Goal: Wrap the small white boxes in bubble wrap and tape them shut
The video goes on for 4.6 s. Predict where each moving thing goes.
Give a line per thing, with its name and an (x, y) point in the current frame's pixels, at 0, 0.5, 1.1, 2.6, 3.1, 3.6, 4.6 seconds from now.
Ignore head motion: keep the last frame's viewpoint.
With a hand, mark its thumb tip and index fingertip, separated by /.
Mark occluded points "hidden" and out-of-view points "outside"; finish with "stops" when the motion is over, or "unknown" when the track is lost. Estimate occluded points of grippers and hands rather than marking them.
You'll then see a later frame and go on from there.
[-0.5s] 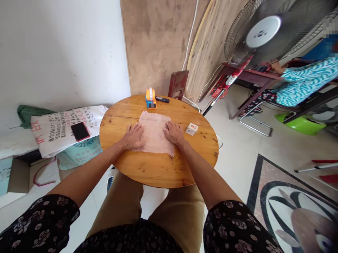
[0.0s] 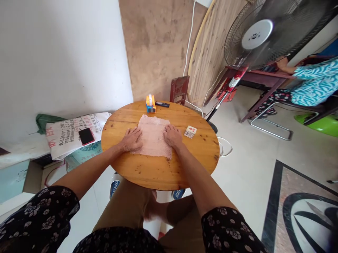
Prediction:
small white box with red logo: (191, 131) (191, 131) (191, 131) (191, 131) (191, 131) (191, 131) (175, 125)
left hand: (140, 144)/(142, 132) (140, 144)/(142, 132) (140, 143)/(141, 131) (141, 143)/(142, 136) (141, 144)/(141, 133) (144, 140)/(147, 130) (150, 138)/(158, 127)
right hand: (165, 131)/(164, 127) (165, 132)/(165, 128) (164, 132)/(164, 128) (164, 131)/(164, 128) (165, 131)/(165, 127) (165, 131)/(165, 128) (174, 129)/(175, 123)

